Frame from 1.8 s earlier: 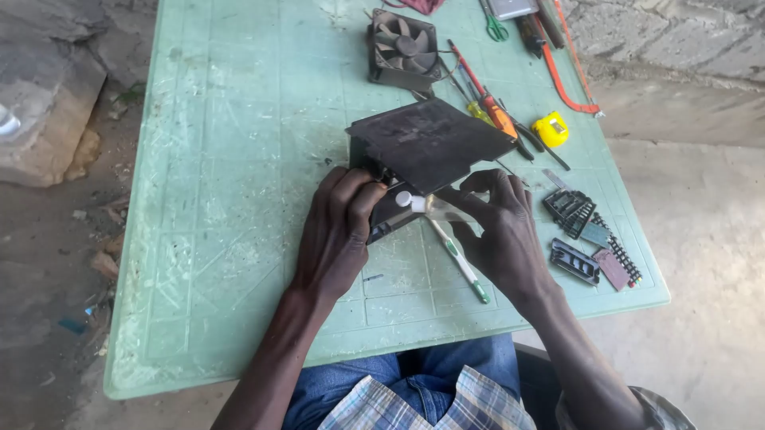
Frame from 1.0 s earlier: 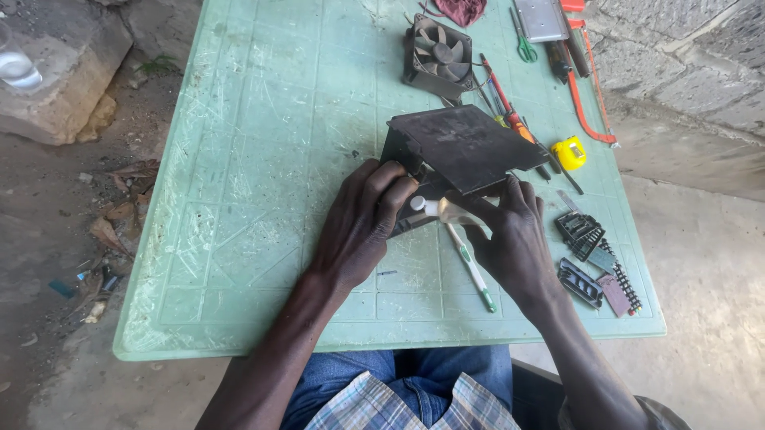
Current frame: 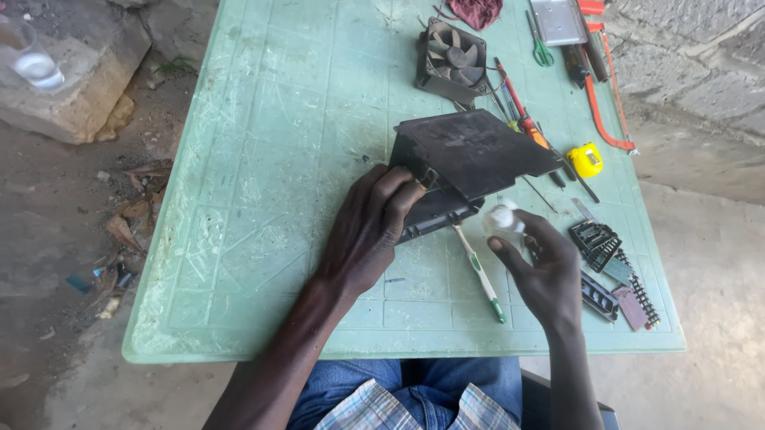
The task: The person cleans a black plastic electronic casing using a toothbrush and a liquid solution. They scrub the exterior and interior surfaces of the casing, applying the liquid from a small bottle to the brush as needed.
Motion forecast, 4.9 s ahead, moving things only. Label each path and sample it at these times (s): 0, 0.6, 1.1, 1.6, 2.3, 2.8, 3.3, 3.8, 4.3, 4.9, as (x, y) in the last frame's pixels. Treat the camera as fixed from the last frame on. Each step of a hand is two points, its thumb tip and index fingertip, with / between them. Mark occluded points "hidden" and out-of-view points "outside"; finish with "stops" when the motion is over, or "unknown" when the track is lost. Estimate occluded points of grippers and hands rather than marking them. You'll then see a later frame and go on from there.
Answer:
black plastic casing: (466, 165) (462, 171) (459, 169) (461, 166) (475, 175) (486, 180) (482, 186) (470, 182) stops
small clear pump bottle: (514, 227) (613, 197) (606, 194) stops
white and green toothbrush: (480, 271) (480, 271) (480, 271) (478, 268) (503, 294) (497, 280) (513, 263) (489, 252) (484, 270) (484, 279)
left hand: (397, 202)/(426, 189) (386, 202)/(426, 188) (384, 203)/(423, 188) (388, 200)/(426, 191) (394, 204)/(432, 199) (416, 205)/(448, 203) (414, 211)/(440, 210) (402, 212)/(430, 208) (399, 216)/(424, 214) (379, 223)/(418, 212)
right hand: (491, 243)/(501, 213) (606, 197)/(636, 179) (591, 204)/(627, 183) (480, 284)/(489, 274) (523, 309)/(514, 316) (488, 279)/(484, 265) (519, 259)/(510, 244) (489, 247)/(481, 235) (520, 250)/(511, 231) (498, 291)/(490, 273)

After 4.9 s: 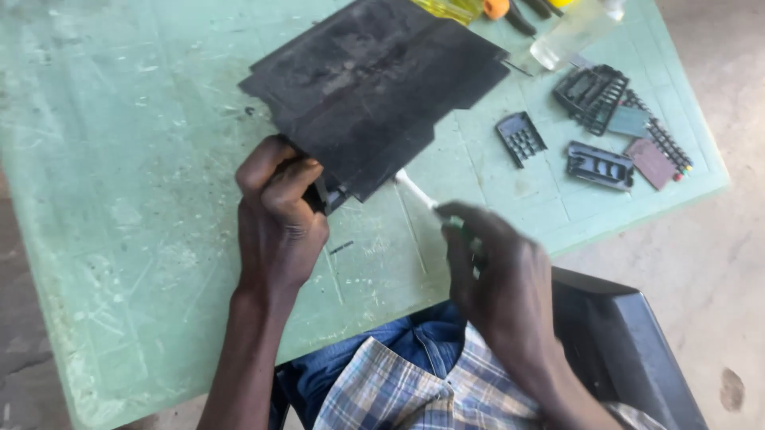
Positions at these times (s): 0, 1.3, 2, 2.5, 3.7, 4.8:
black plastic casing: (368, 98) (350, 92) (343, 87) (345, 94) (337, 94) (342, 84)
white and green toothbrush: (439, 213) (383, 226) (381, 251) (356, 250) (371, 249) (398, 212)
left hand: (288, 195)/(309, 173) (287, 195)/(292, 153) (286, 198)/(286, 151) (292, 187)/(286, 153) (295, 177)/(283, 147) (281, 185)/(285, 155)
right hand: (452, 229)/(439, 208) (407, 245)/(393, 226) (413, 270)/(398, 250) (383, 271)/(367, 250) (399, 269)/(388, 272) (417, 236)/(404, 229)

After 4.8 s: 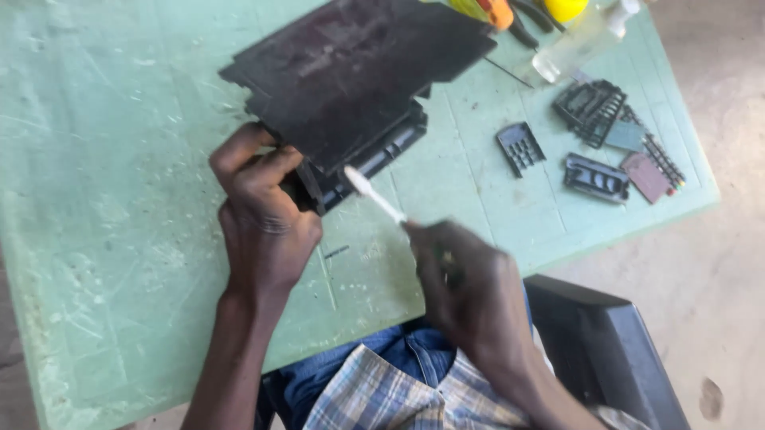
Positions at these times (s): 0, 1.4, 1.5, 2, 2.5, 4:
black plastic casing: (349, 90) (355, 88) (360, 92) (370, 91) (355, 87) (367, 89)
white and green toothbrush: (404, 221) (454, 199) (450, 197) (454, 205) (446, 174) (444, 176)
left hand: (280, 188)/(289, 158) (288, 193)/(292, 161) (286, 197)/(296, 164) (297, 190)/(310, 169) (281, 192)/(295, 160) (286, 186)/(307, 160)
right hand: (417, 246)/(404, 239) (466, 224)/(457, 211) (463, 223)/(451, 206) (470, 231)/(457, 217) (451, 196)/(443, 180) (451, 174)/(425, 166)

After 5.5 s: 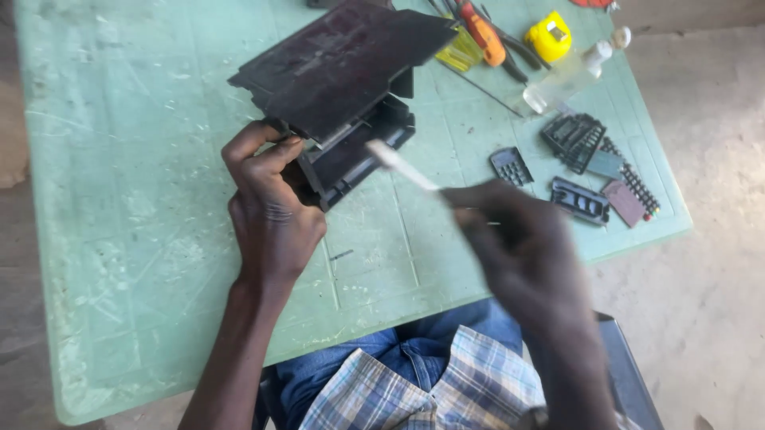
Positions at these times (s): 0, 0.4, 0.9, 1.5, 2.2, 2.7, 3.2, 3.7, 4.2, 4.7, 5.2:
black plastic casing: (343, 96) (344, 116) (443, 134) (399, 165) (521, 152) (491, 160) (437, 149) (411, 145) (440, 151) (445, 155) (426, 155)
white and green toothbrush: (440, 192) (507, 178) (523, 174) (494, 165) (410, 237) (391, 224) (345, 224) (351, 214) (365, 220) (402, 196) (358, 205)
left hand: (286, 193)/(291, 145) (407, 210)/(306, 178) (305, 183)/(289, 144) (332, 182)/(302, 160) (547, 52)/(470, 53) (485, 61)/(421, 94) (385, 58)/(345, 94) (309, 52)/(303, 79) (388, 45)/(346, 108) (425, 45)/(363, 120) (355, 38)/(338, 93)
right hand: (453, 214)/(441, 202) (526, 207)/(515, 196) (532, 201)/(523, 190) (515, 182)/(493, 169) (431, 257)/(402, 228) (401, 264)/(389, 197) (353, 296)/(347, 211) (384, 288)/(350, 212) (393, 262)/(371, 212) (418, 252)/(407, 192) (377, 266)/(364, 196)

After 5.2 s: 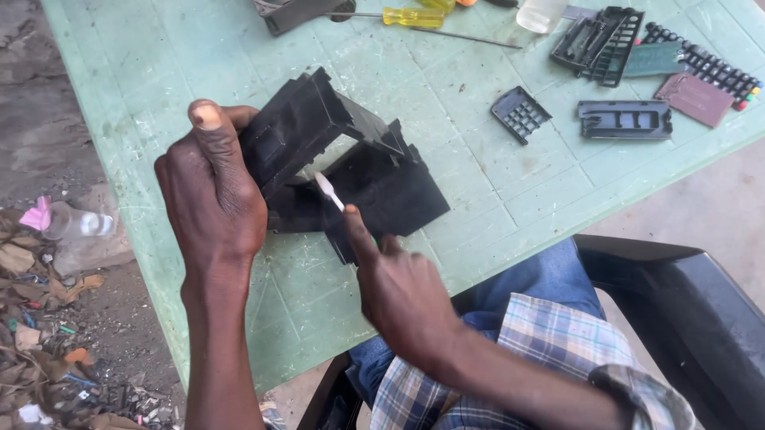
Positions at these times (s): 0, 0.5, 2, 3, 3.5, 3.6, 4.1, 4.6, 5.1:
black plastic casing: (338, 167) (310, 178) (301, 168) (279, 199) (281, 191) (284, 181) (310, 212) (316, 257) (311, 268)
white and green toothbrush: (345, 211) (329, 273) (297, 268) (318, 285) (320, 277) (347, 276) (473, 236) (309, 226) (306, 228)
left hand: (199, 112)/(269, 130) (143, 176)/(233, 156) (190, 228)/(236, 219) (218, 228)/(234, 218) (222, 220)/(239, 220) (215, 222)/(230, 224) (203, 205)/(266, 188) (233, 211)/(295, 213) (229, 219)/(271, 239)
right hand: (381, 261)/(347, 202) (359, 319)/(333, 256) (319, 325)/(300, 263) (373, 344)/(319, 281) (361, 315)/(322, 296) (385, 291)/(340, 269) (507, 261)/(456, 216) (343, 210)/(316, 215) (372, 201)/(347, 234)

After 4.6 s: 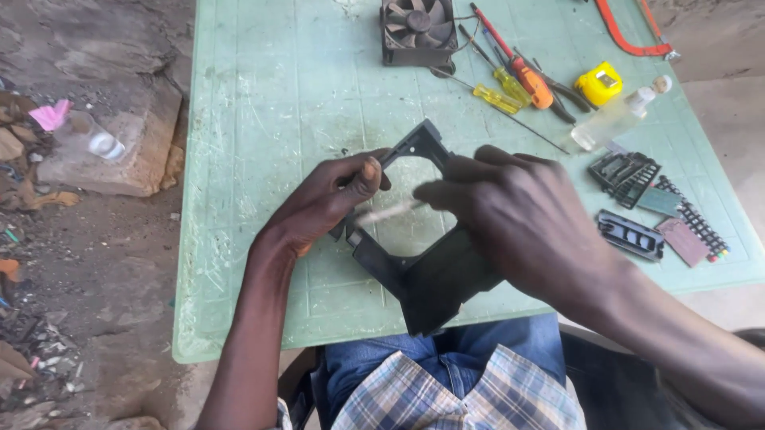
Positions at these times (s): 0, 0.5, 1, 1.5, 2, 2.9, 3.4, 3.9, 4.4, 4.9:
black plastic casing: (416, 229) (415, 232) (415, 231) (402, 228) (385, 146) (369, 169) (360, 175) (351, 183) (351, 182) (356, 193)
white and green toothbrush: (416, 204) (409, 205) (393, 211) (383, 201) (487, 237) (392, 231) (386, 230) (374, 240) (394, 266) (397, 290)
left hand: (377, 165)/(389, 194) (376, 169)/(369, 204) (376, 168)/(384, 202) (357, 164)/(362, 207) (339, 195)/(317, 148) (367, 238)/(372, 217) (365, 231)/(351, 179) (352, 245)/(354, 227) (354, 248)/(353, 227) (362, 251)/(348, 200)
right hand: (451, 201)/(425, 197) (476, 203)/(437, 223) (457, 226)/(419, 221) (438, 199)/(408, 199) (512, 268)/(480, 235) (423, 262)/(391, 223) (420, 241)/(379, 227) (415, 286)/(376, 234) (413, 294)/(389, 260) (413, 307)/(386, 275)

